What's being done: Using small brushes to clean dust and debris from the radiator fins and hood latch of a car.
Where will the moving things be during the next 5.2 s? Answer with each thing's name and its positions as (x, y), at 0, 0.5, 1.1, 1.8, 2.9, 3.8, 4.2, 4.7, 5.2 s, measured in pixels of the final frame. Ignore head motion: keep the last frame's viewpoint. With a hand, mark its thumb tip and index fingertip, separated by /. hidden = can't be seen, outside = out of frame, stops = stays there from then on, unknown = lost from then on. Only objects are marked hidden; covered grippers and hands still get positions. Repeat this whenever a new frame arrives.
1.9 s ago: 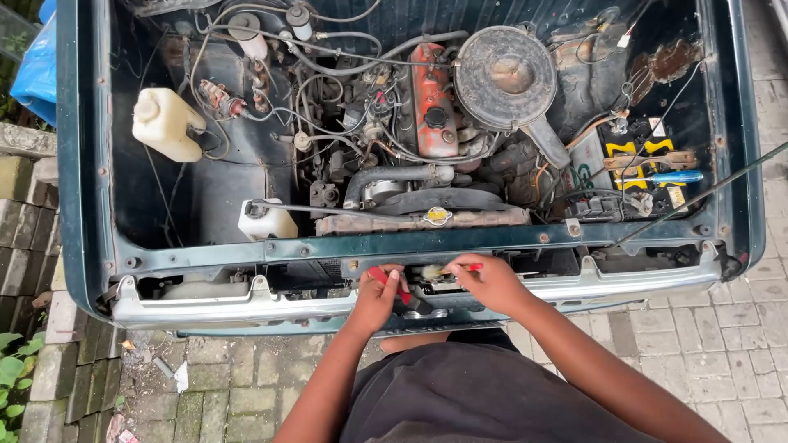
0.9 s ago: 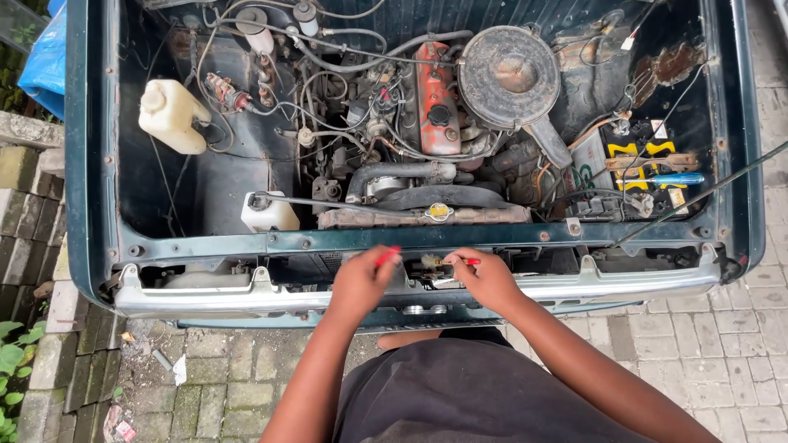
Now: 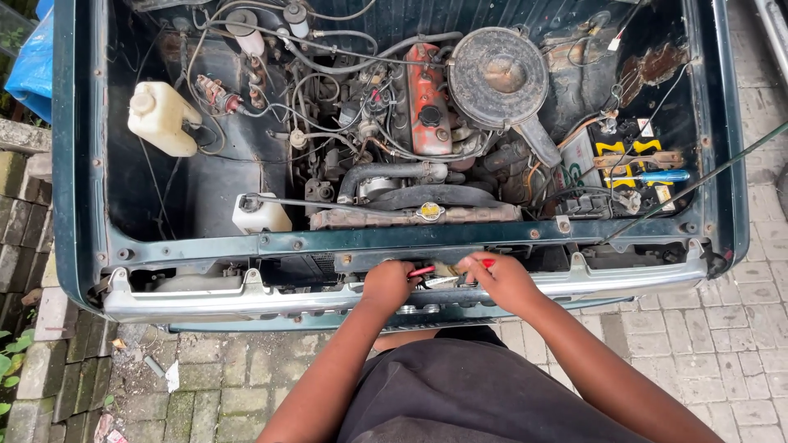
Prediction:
red plastic brush with dark bristles: (416, 273) (428, 272) (416, 249) (439, 238) (442, 250) (428, 258) (436, 258) (465, 247) (498, 240)
wooden paintbrush with red tip: (464, 266) (480, 261) (486, 272) (452, 277) (422, 284) (380, 251) (388, 261) (376, 258) (374, 255)
left hand: (415, 281)/(409, 281) (426, 284)/(421, 277) (419, 249)/(425, 244) (454, 290)/(443, 220) (409, 295)/(413, 269) (379, 268)/(386, 262) (388, 276)/(391, 270) (379, 273)/(388, 264) (377, 272)/(387, 262)
right hand: (469, 259)/(463, 268) (487, 257)/(479, 259) (500, 273)/(487, 270) (454, 280)/(449, 231) (445, 247)/(443, 244) (433, 259)/(425, 256) (438, 258)/(434, 254) (474, 245)/(464, 242) (508, 246)/(496, 235)

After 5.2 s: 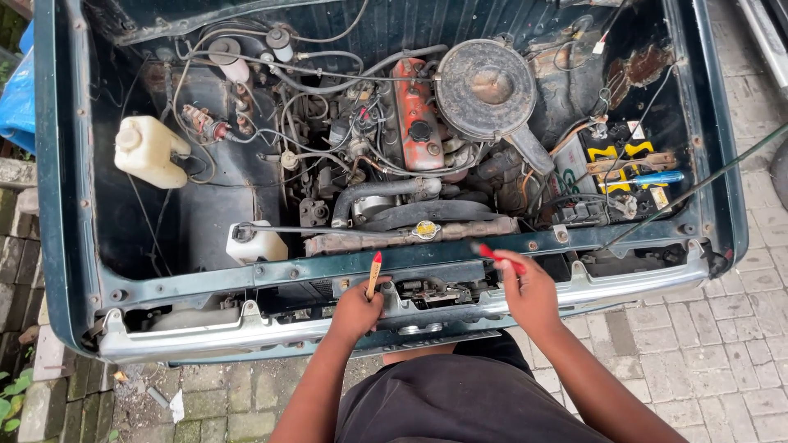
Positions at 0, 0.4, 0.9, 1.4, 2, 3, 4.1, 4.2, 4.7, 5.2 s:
red plastic brush with dark bristles: (497, 257) (501, 270) (494, 273) (503, 233) (486, 238) (453, 206) (486, 201) (468, 203) (491, 199) (485, 202)
wooden paintbrush with red tip: (373, 278) (376, 280) (376, 281) (376, 280) (384, 249) (407, 220) stops
left hand: (377, 296)/(386, 284) (379, 297)/(382, 286) (377, 296)/(392, 282) (377, 295)/(391, 280) (385, 266)/(399, 266) (410, 211)/(400, 203) (421, 217)/(413, 208) stops
right hand: (507, 264)/(495, 252) (519, 275)/(503, 268) (512, 263)/(489, 273) (510, 237)/(496, 228) (498, 239)/(484, 233) (465, 198)/(450, 209) (483, 198)/(489, 205) (471, 198)/(468, 204) (492, 190)/(497, 204) (488, 197)/(494, 205)

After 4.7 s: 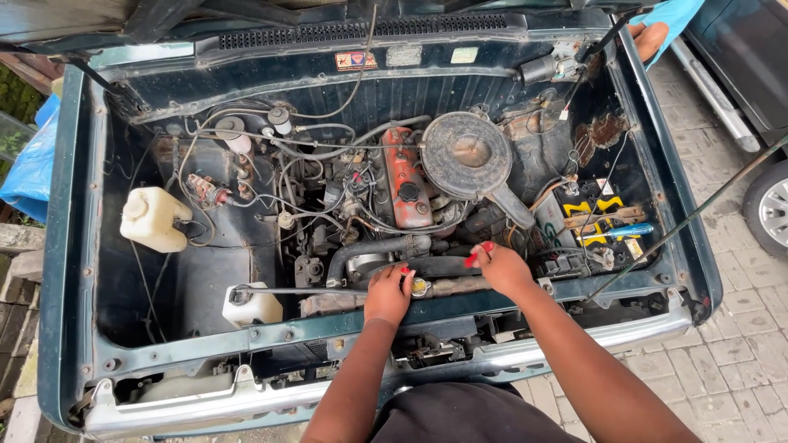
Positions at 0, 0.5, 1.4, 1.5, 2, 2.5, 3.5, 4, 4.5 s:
red plastic brush with dark bristles: (475, 257) (470, 260) (461, 255) (455, 249) (429, 246) (480, 238) (509, 279) (524, 283) (530, 278)
right hand: (475, 249)/(482, 262) (472, 256)/(479, 262) (457, 247)/(470, 255) (453, 239)/(460, 248) (430, 242)/(431, 248) (474, 239)/(484, 242) (506, 274)/(515, 284) (527, 279)/(524, 288) (542, 272)/(535, 274)

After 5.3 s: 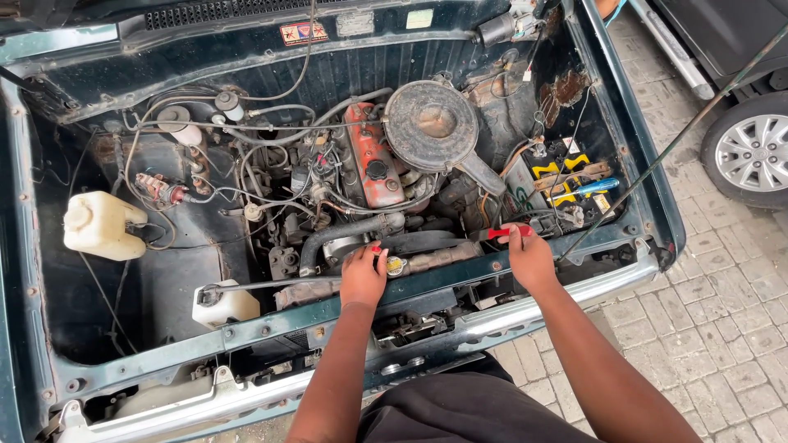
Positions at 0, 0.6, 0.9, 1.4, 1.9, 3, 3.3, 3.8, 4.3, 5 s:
red plastic brush with dark bristles: (501, 233) (507, 233) (500, 235) (507, 236) (503, 231) (503, 238) (502, 243) (505, 240) (494, 251) (508, 287)
right hand: (520, 229)/(503, 231) (519, 227)/(508, 232) (499, 232)/(497, 240) (513, 232)/(518, 243) (514, 229)/(514, 235) (507, 235)/(505, 241) (510, 240)/(506, 244) (521, 234)/(503, 239) (511, 246)/(491, 249) (516, 291)/(503, 285)

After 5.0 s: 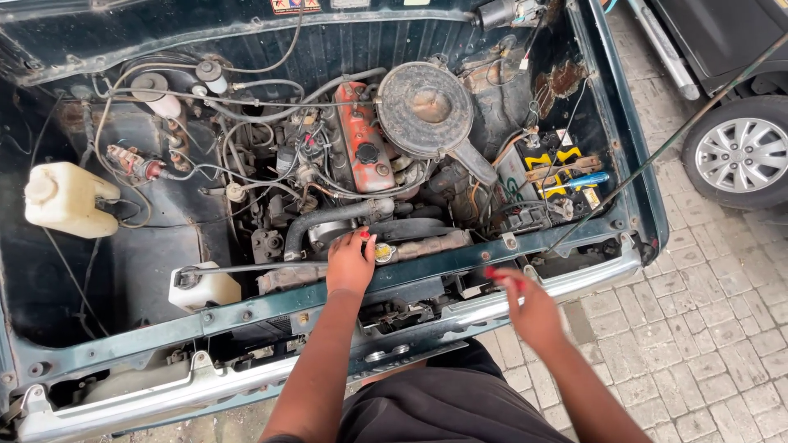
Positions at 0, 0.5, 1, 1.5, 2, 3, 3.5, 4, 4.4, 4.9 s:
red plastic brush with dark bristles: (500, 277) (541, 264) (463, 294) (432, 311) (423, 319) (478, 296) (470, 294) (462, 298) stops
right hand: (508, 281)/(495, 274) (550, 268)/(538, 261) (472, 307)/(458, 293) (441, 324)/(426, 316) (433, 332)/(419, 324) (478, 313)/(473, 299) (472, 309)/(467, 296) (486, 322)/(464, 308) (488, 314)/(468, 299) (484, 316)/(469, 303)

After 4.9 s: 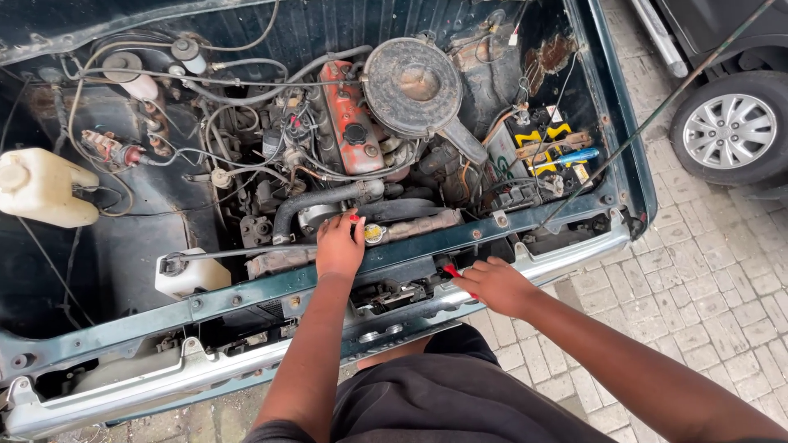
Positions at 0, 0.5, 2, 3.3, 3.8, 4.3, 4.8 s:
red plastic brush with dark bristles: (454, 273) (451, 269) (440, 283) (396, 285) (462, 280) (380, 292) (491, 296)
wooden paintbrush with red tip: (353, 228) (354, 228) (387, 299) (340, 300) (286, 323) (302, 325) (232, 322)
left hand: (361, 221)/(354, 212) (362, 222)/(354, 211) (401, 293)/(398, 280) (348, 291)/(351, 285) (298, 310)/(302, 302) (315, 313)/(318, 303) (248, 331)/(255, 315)
right hand: (475, 295)/(460, 282) (472, 291)/(458, 279) (451, 295)/(438, 285) (401, 297)/(395, 289) (465, 290)/(454, 280) (388, 300)/(374, 293) (505, 273)/(490, 289)

